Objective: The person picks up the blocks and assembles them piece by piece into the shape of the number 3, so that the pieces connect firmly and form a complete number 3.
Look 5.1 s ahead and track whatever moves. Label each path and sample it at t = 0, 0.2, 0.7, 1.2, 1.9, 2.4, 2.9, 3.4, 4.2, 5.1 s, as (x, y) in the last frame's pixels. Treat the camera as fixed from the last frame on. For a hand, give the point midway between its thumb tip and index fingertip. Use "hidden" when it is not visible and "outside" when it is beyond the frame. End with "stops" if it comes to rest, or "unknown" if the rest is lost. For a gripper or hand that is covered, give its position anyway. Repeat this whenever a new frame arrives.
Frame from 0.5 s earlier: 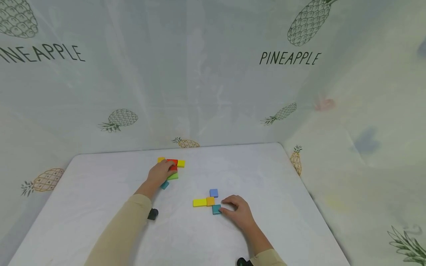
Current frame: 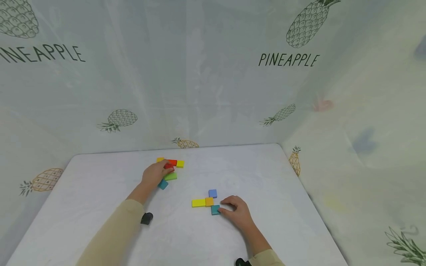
red square block: (169, 167) (170, 169) (179, 184) (193, 197) (206, 217) (211, 221) (209, 223) (209, 222) (212, 222) (214, 221)
left hand: (170, 170) (172, 172) (180, 187) (195, 202) (208, 222) (214, 226) stops

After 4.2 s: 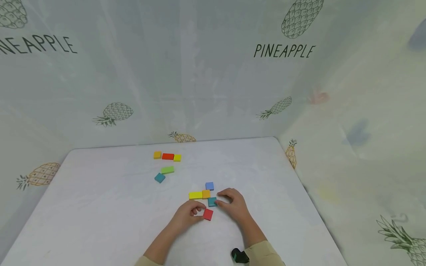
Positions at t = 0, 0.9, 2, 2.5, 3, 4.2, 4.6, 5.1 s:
left hand: (205, 217) (208, 216) (208, 216) (208, 215) (208, 215) (179, 187) (171, 177) (171, 174)

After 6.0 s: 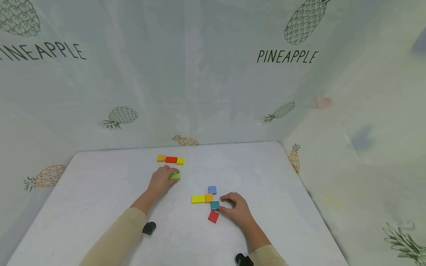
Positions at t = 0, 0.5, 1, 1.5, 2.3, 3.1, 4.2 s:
light green rectangular block: (174, 176) (180, 182) (192, 195) (196, 210) (200, 222) stops
left hand: (177, 179) (184, 186) (196, 199) (201, 215) (206, 228) (207, 228) (200, 215)

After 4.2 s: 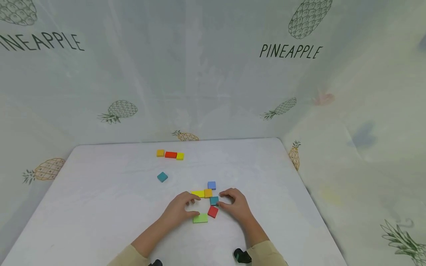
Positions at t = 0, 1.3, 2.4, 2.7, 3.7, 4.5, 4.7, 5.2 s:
teal square block: (162, 177) (162, 177) (162, 177) (164, 178) (178, 192) (185, 210) (186, 214) (187, 218)
left hand: (200, 210) (163, 179) (162, 179) (164, 179) (180, 196) (187, 215) (189, 220) (190, 224)

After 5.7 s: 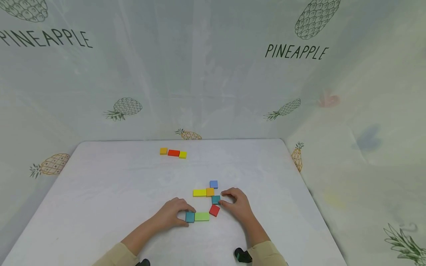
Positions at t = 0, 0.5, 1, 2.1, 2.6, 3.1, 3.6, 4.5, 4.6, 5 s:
left hand: (192, 223) (193, 223) (193, 222) (187, 202) (183, 181) (173, 164) (166, 155) stops

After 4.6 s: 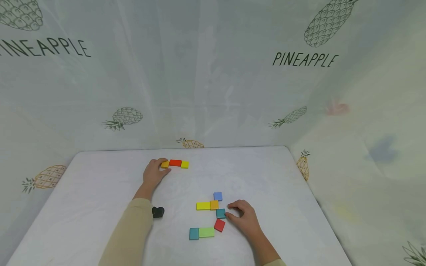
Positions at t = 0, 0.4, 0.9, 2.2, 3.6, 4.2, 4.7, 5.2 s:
orange square block: (165, 165) (165, 166) (169, 171) (211, 183) (215, 186) stops
left hand: (167, 167) (167, 167) (171, 172) (215, 184) (212, 184) (213, 185) stops
right hand: (227, 213) (227, 213) (227, 213) (223, 207) (217, 203) stops

